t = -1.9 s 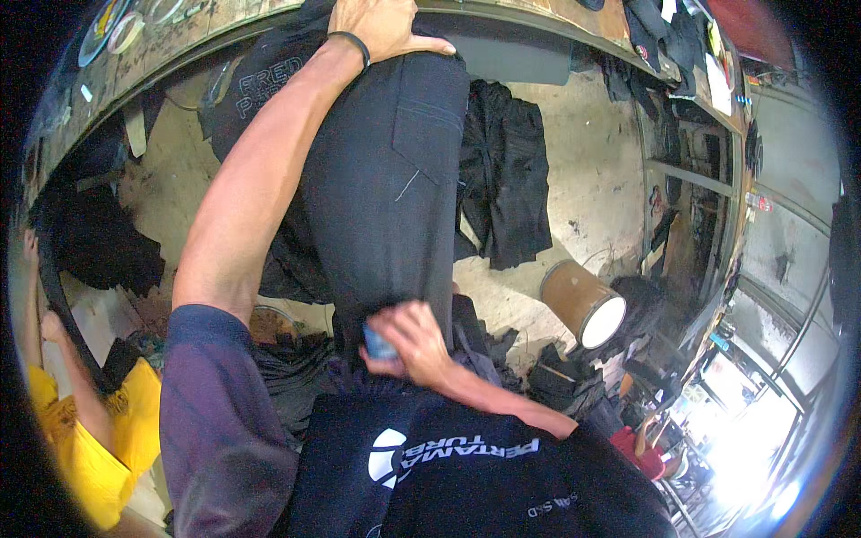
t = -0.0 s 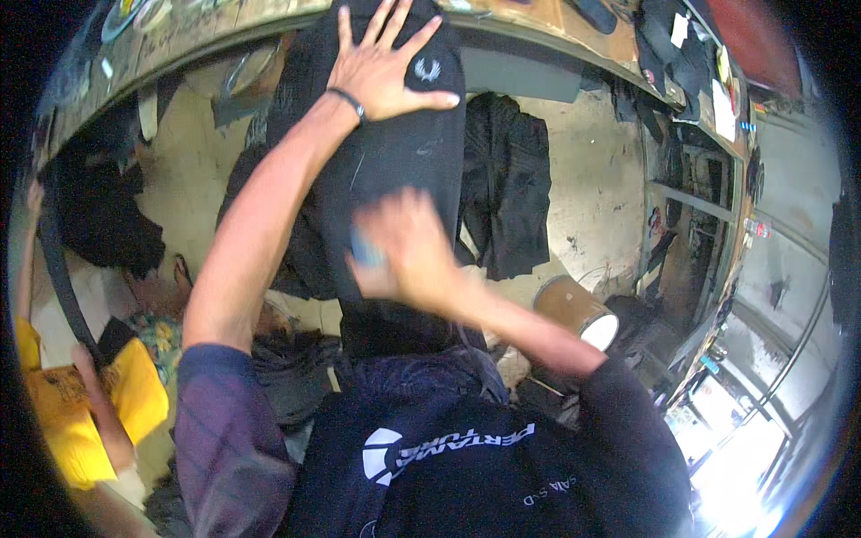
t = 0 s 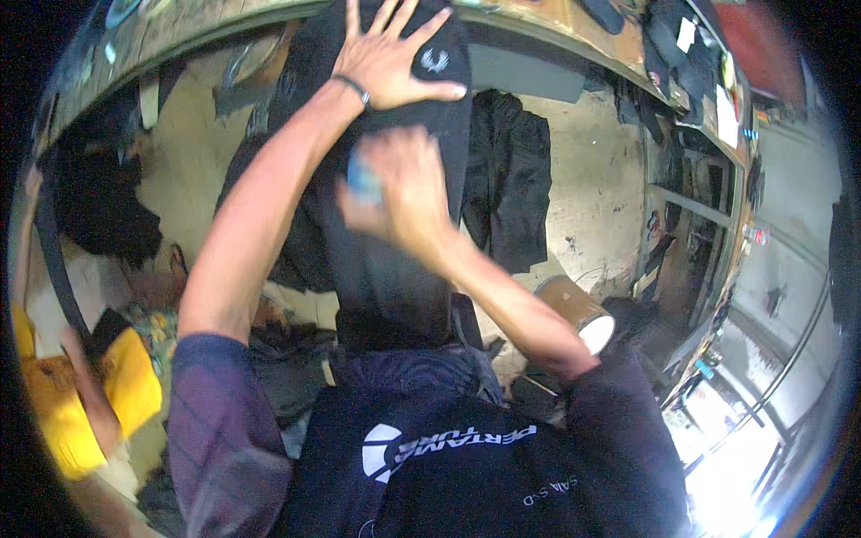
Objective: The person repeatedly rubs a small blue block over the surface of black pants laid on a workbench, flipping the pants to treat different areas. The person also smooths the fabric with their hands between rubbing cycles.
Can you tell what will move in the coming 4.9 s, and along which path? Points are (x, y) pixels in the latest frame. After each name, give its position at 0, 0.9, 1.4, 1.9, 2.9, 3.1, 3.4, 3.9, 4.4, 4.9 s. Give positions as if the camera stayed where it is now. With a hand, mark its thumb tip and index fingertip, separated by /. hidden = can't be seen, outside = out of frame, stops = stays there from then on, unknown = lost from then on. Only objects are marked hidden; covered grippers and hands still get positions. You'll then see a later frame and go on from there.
small blue block: (362, 176) (381, 321) (383, 334) (371, 208) (479, 248) (490, 218) (484, 222) (473, 229) (461, 237) (492, 125)
black pants with white logo: (390, 249) (395, 182) (396, 172) (399, 129) (385, 235) (388, 229) (372, 251) (394, 242) (391, 228) (393, 207)
left hand: (450, 93)/(432, 11) (471, 59)/(429, 17) (466, 33)/outside (464, 31)/outside (352, 369)/(345, 361) (342, 348)/(337, 337) (323, 374)/(309, 366) (329, 111)/(306, 98) (369, 137)/(302, 107) (389, 305)/(331, 269)
right hand: (362, 260)/(361, 218) (375, 331)/(377, 303) (378, 344)/(369, 311) (365, 242)/(372, 203) (453, 183)/(459, 191) (481, 169)/(478, 173) (404, 338)/(409, 336) (420, 296)/(444, 243) (417, 168)/(431, 116) (427, 86)/(441, 44)

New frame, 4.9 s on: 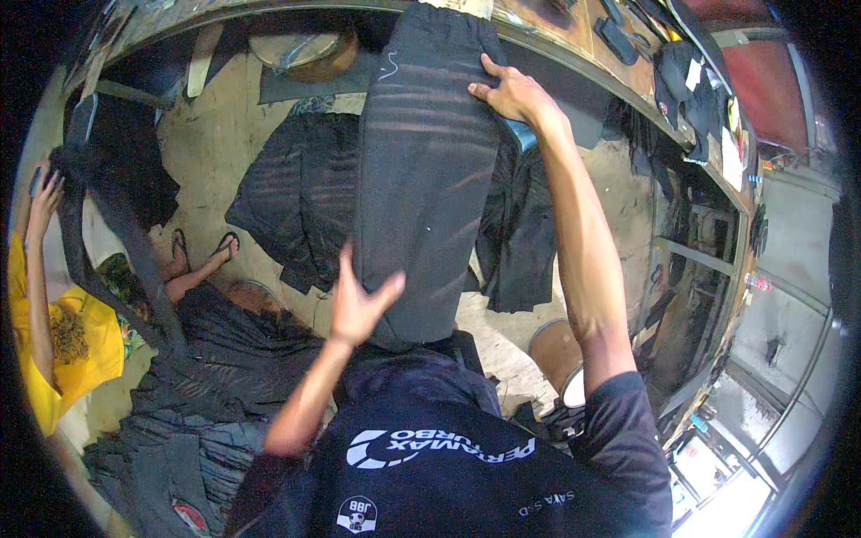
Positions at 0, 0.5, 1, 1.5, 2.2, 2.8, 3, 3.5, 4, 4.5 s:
small blue block: (521, 133) (512, 146) (502, 254) (502, 235) (501, 210) (509, 235) (500, 184) (414, 165) (390, 269) (394, 301)
black pants with white logo: (424, 188) (415, 200) (418, 193) (418, 169) (419, 171) (427, 202) (422, 176) (423, 124) (427, 160) (427, 156)
left hand: (404, 281)/(351, 243) (382, 351)/(367, 328) (396, 147)/(360, 107) (449, 91)/(425, 58) (402, 226)/(344, 149) (427, 135)/(363, 81) (454, 81)/(370, 31) (463, 61)/(393, 31) (470, 58)/(402, 31) (463, 52)/(410, 32)
right hand: (470, 90)/(485, 61) (467, 97)/(479, 69) (458, 194)/(487, 136) (447, 177)/(465, 119) (457, 162)/(473, 111) (485, 181)/(491, 168) (468, 142)/(479, 134) (392, 185)/(409, 132) (384, 292)/(377, 243) (386, 303)/(379, 262)

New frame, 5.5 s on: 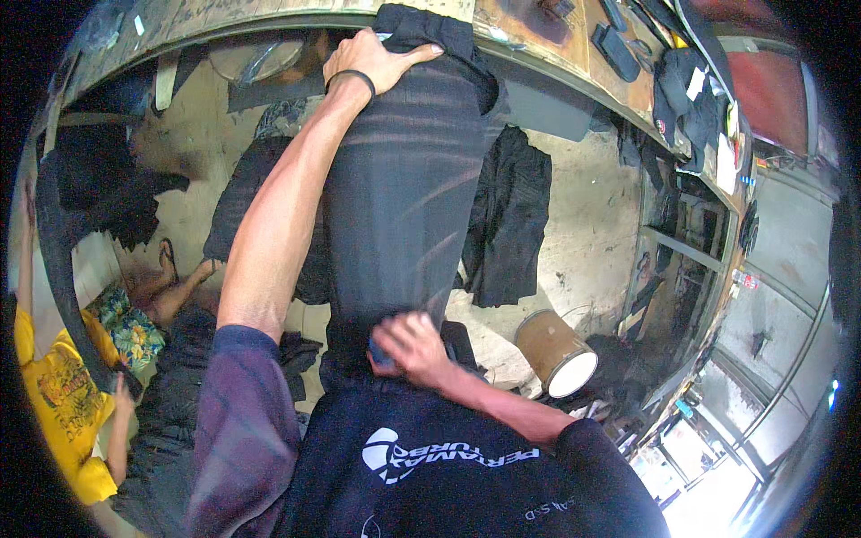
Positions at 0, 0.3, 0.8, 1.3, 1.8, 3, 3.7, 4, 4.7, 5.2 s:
small blue block: (381, 350) (384, 206) (393, 335) (372, 368) (400, 176) (420, 412) (413, 399) (470, 350) (394, 317) (395, 362)
black pants with white logo: (404, 195) (399, 143) (394, 196) (397, 222) (392, 228) (372, 219) (375, 219) (390, 221) (413, 213) (406, 218)
left hand: (438, 57)/(371, 49) (419, 51)/(367, 44) (422, 44)/(371, 39) (427, 33)/(362, 31) (433, 43)/(366, 33) (317, 176)/(309, 169) (301, 164)/(294, 151) (418, 162)/(326, 91) (442, 84)/(370, 13) (437, 102)/(361, 31)
right hand: (375, 351)/(373, 325) (375, 266)/(383, 232) (387, 328)/(387, 306) (364, 368)/(363, 344) (375, 197)/(402, 161) (423, 407)/(430, 401) (403, 395)/(412, 383) (445, 350)/(471, 335) (376, 313)/(383, 286) (384, 354)/(388, 333)

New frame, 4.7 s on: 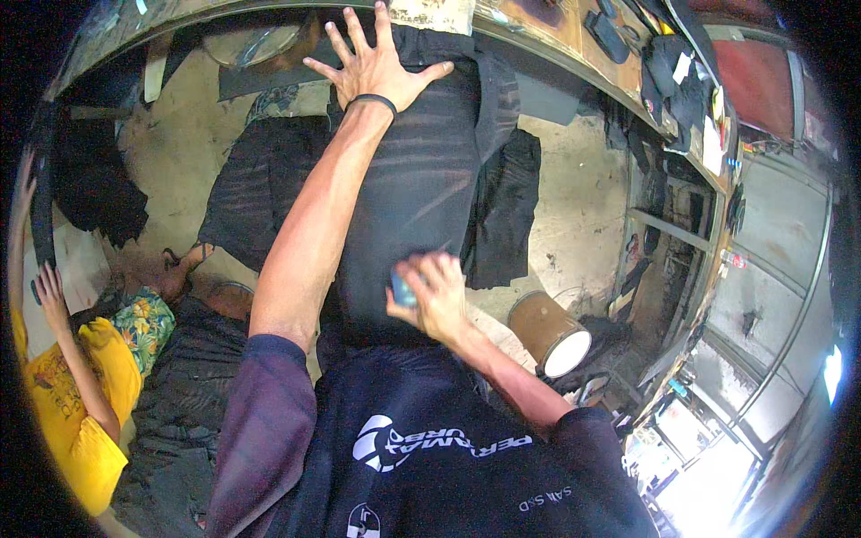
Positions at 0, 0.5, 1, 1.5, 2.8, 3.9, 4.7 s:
small blue block: (405, 288) (404, 335) (458, 320) (444, 360) hidden (488, 321) (459, 322)
black pants with white logo: (410, 195) (404, 201) (412, 177) (388, 210) (387, 270) (507, 200) (507, 200)
black pants with faded stripes: (256, 188) (256, 188) (256, 188) (256, 188) (256, 188) (256, 188) (296, 203)
left hand: (444, 70)/(378, 2) (441, 87)/(370, 20) (422, 31)/(368, 2) (346, 169)/(341, 154) (375, 351)/(367, 329) (302, 164)/(293, 157) (306, 165)/(287, 141)
right hand: (387, 285)/(394, 258) (393, 328)/(397, 306) (455, 319)/(477, 289) (437, 362)/(447, 354) (446, 326)/(446, 311) (495, 293)/(497, 297) (455, 295)/(460, 291)

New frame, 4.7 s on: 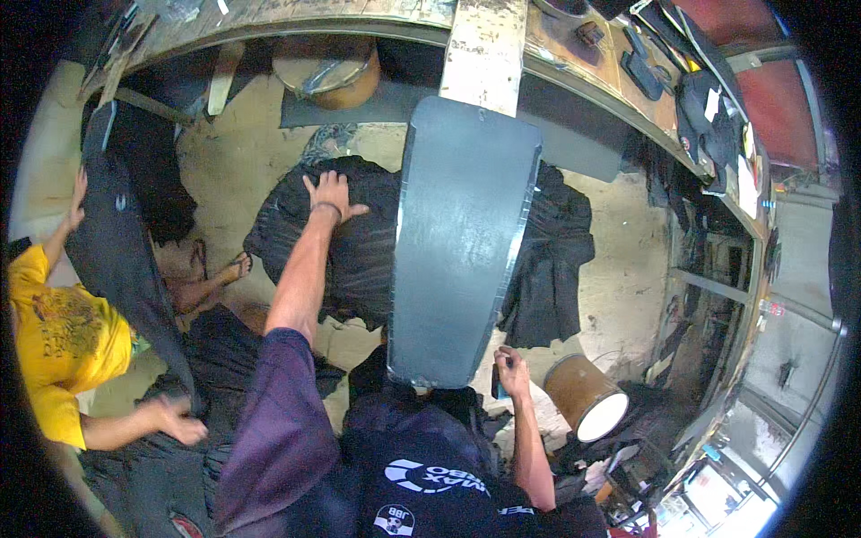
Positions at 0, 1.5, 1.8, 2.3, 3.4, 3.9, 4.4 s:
small blue block: (499, 381) (508, 300) (517, 343) (489, 375) (529, 277) (503, 222) (516, 183)
black pants with faded stripes: (343, 242) (454, 216) (438, 223) (440, 228) (440, 242) (439, 210) (449, 203)
left hand: (357, 204)/(340, 177) (462, 100)/(439, 81) (414, 360)/(407, 338) (425, 186)/(422, 157) (479, 170)/(477, 115) (506, 98)/(500, 29) (451, 213)/(389, 161)
right hand: (498, 353)/(502, 349) (483, 235)/(523, 185) (481, 292)/(510, 228) (469, 320)/(495, 289) (498, 214)/(531, 208) (480, 204)/(517, 166) (493, 163)/(527, 147)

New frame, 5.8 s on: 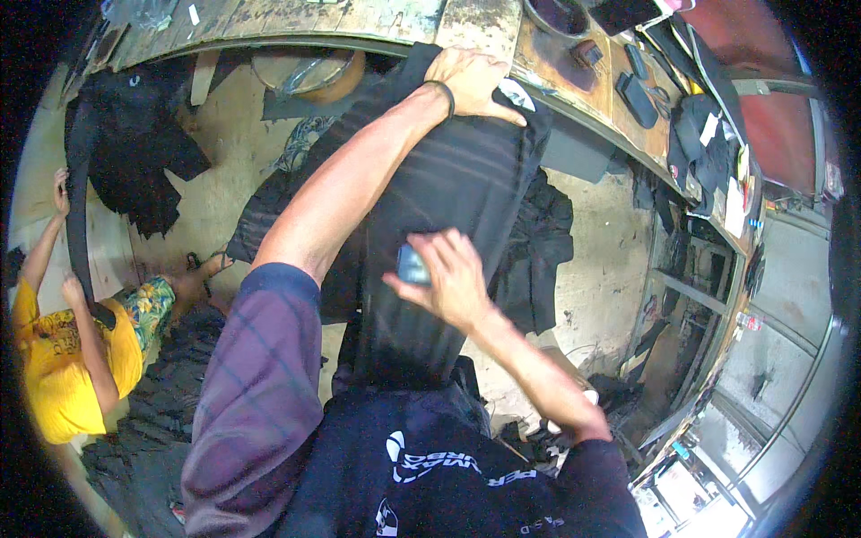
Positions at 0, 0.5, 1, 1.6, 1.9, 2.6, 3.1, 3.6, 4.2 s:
small blue block: (413, 264) (389, 356) (403, 262) (409, 172) (381, 385) (442, 164) (426, 271) (408, 351) (409, 311)
black pants with faded stripes: (437, 202) (441, 217) (448, 186) (421, 251) (428, 229) (418, 244) (429, 203) (442, 215) (449, 216)
left hand: (520, 130)/(495, 78) (524, 124)/(493, 78) (522, 122)/(491, 72) (511, 121)/(485, 66) (516, 117)/(480, 73) (512, 112)/(485, 65) (515, 107)/(480, 62) (531, 112)/(498, 67) (537, 106)/(501, 64)
right hand: (388, 273)/(403, 232) (388, 332)/(383, 308) (390, 290)/(398, 259) (394, 210)/(409, 173) (382, 382)/(380, 357) (414, 240)/(423, 206) (412, 305)/(423, 284) (403, 336)/(401, 300) (402, 309)/(409, 282)

